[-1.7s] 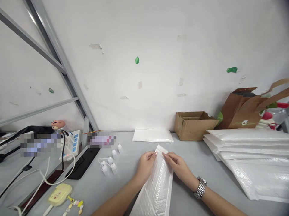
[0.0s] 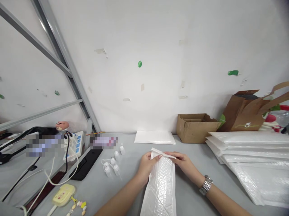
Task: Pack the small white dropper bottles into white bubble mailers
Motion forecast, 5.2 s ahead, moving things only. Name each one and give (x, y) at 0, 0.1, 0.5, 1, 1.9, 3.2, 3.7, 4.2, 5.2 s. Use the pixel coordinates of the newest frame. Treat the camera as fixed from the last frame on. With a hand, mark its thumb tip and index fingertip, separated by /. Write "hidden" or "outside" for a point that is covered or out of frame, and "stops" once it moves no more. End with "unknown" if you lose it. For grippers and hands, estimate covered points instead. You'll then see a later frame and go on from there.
white bubble mailer: (160, 187) (159, 186) (160, 185) outside hidden hidden hidden hidden hidden
white bubble mailer: (155, 137) (155, 137) (155, 137) (155, 137) (153, 138) (170, 151) (162, 181) (158, 171) (167, 178)
small white dropper bottle: (122, 150) (122, 150) (122, 150) (122, 150) (122, 150) (122, 150) (122, 150) (122, 151) (177, 149)
left hand: (163, 155)/(161, 156) (161, 153)/(159, 158) (159, 153)/(159, 158) (159, 153)/(161, 152) (160, 155)/(162, 155) (166, 157)/(164, 157) (163, 159)/(163, 156) (153, 150)/(157, 152) (171, 167)/(168, 167)
right hand: (168, 156)/(164, 154) (168, 159)/(163, 155) (167, 158)/(169, 164) outside (169, 145)/(169, 140) (187, 133)/(192, 118) (153, 146)/(150, 137) (121, 144)/(121, 147) (184, 144)/(184, 148)

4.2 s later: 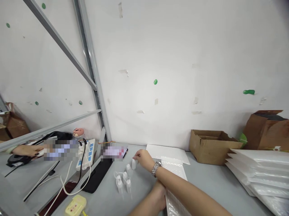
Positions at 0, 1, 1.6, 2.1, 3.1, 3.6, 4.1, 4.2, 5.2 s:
white bubble mailer: (177, 193) (187, 204) (187, 207) (186, 205) (186, 214) (182, 210) (181, 207) (182, 206) (183, 213)
small white dropper bottle: (134, 164) (194, 169) hidden hidden hidden hidden hidden hidden hidden
small white dropper bottle: (129, 170) (129, 170) (129, 170) (129, 170) (129, 170) (129, 171) (166, 155) (183, 160) hidden
left hand: (168, 167)/(171, 170) (190, 190)/(185, 189) (189, 186)/(186, 192) (184, 180)/(182, 186) (182, 178)/(181, 183) (176, 181)/(173, 177) (176, 173)/(179, 178) (177, 174)/(180, 182) (176, 172)/(180, 181)
right hand: (133, 157)/(133, 159) (203, 164)/(202, 169) (193, 172)/(198, 178) (191, 168)/(190, 172) (176, 164)/(172, 162) (125, 164)/(127, 161) (171, 150)/(167, 150) (189, 157)/(185, 156) (174, 164)/(172, 162)

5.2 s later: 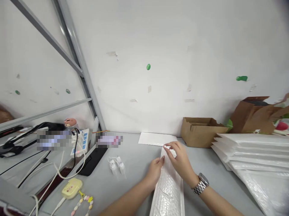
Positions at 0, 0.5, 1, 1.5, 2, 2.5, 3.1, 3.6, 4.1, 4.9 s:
white bubble mailer: (169, 187) (169, 181) (170, 184) (172, 187) (170, 190) stops
small white dropper bottle: (119, 161) (119, 161) (146, 151) (159, 154) (157, 154) (158, 155) (158, 154) (156, 155) (156, 155) hidden
small white dropper bottle: (122, 169) (122, 169) (145, 157) (168, 153) (165, 157) (165, 159) (171, 158) (167, 164) stops
left hand: (166, 155)/(169, 162) (163, 155)/(161, 161) unknown
right hand: (164, 148)/(163, 147) (117, 163)/(118, 162) (149, 142)/(149, 147) (176, 143)/(173, 147) (170, 153)/(167, 153) (170, 159)/(167, 157) (172, 156)/(171, 158) (167, 162)/(168, 166) stops

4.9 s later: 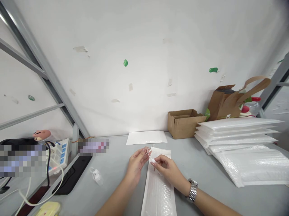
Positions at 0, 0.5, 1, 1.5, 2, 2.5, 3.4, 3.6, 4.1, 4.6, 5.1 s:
small white dropper bottle: (153, 163) (155, 158) (154, 160) (154, 160) (154, 161) (154, 161) (154, 161) (154, 160) (154, 159) (165, 150) (163, 151)
left hand: (146, 149)/(147, 149) (149, 151)/(149, 152) (149, 152)/(150, 152) (149, 152)/(150, 152) (150, 152)/(151, 154) (150, 153)/(152, 155) (152, 155)/(152, 155) (151, 153)/(152, 154) (149, 150)/(151, 153) (147, 149)/(147, 150) (151, 161)/(150, 154)
right hand: (152, 162)/(154, 165) (155, 158)/(155, 161) (153, 161)/(154, 164) (153, 161)/(155, 164) (153, 160)/(154, 165) (153, 160)/(154, 165) (153, 160)/(154, 165) (154, 159)/(153, 163) (154, 159)/(153, 162) (164, 147)/(162, 150) (164, 147)/(162, 151)

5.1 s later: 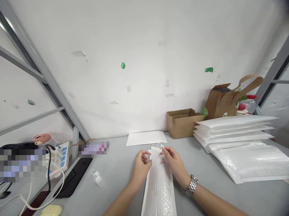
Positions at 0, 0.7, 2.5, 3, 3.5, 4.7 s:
white bubble mailer: (159, 186) (159, 186) (160, 183) (160, 175) (165, 179) (250, 117)
left hand: (151, 161)/(149, 155) (153, 160)/(148, 164) (154, 154)/(150, 163) (165, 166)/(163, 161) (168, 167)/(165, 165) (159, 156)/(163, 162)
right hand: (163, 147)/(162, 151) (163, 147)/(162, 148) (163, 145)/(164, 146) (169, 142)/(164, 148) (174, 141)/(168, 145) (220, 124)/(211, 124)

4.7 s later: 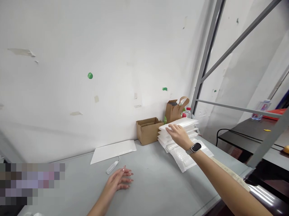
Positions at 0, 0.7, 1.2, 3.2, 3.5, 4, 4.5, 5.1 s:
white bubble mailer: (114, 151) (114, 151) (112, 150) hidden (131, 192) stops
small white dropper bottle: (112, 167) (112, 167) (112, 167) (135, 148) (133, 161) (134, 160) (134, 161) (134, 163)
left hand: (126, 166)/(130, 171) (131, 178)/(133, 180) outside unknown
right hand: (171, 129)/(167, 130) (146, 152)/(141, 149) (127, 148)/(126, 150) (133, 151)/(133, 145) (134, 159)/(133, 161) (133, 160)/(132, 157) (133, 162)/(132, 158) (132, 165)/(131, 161)

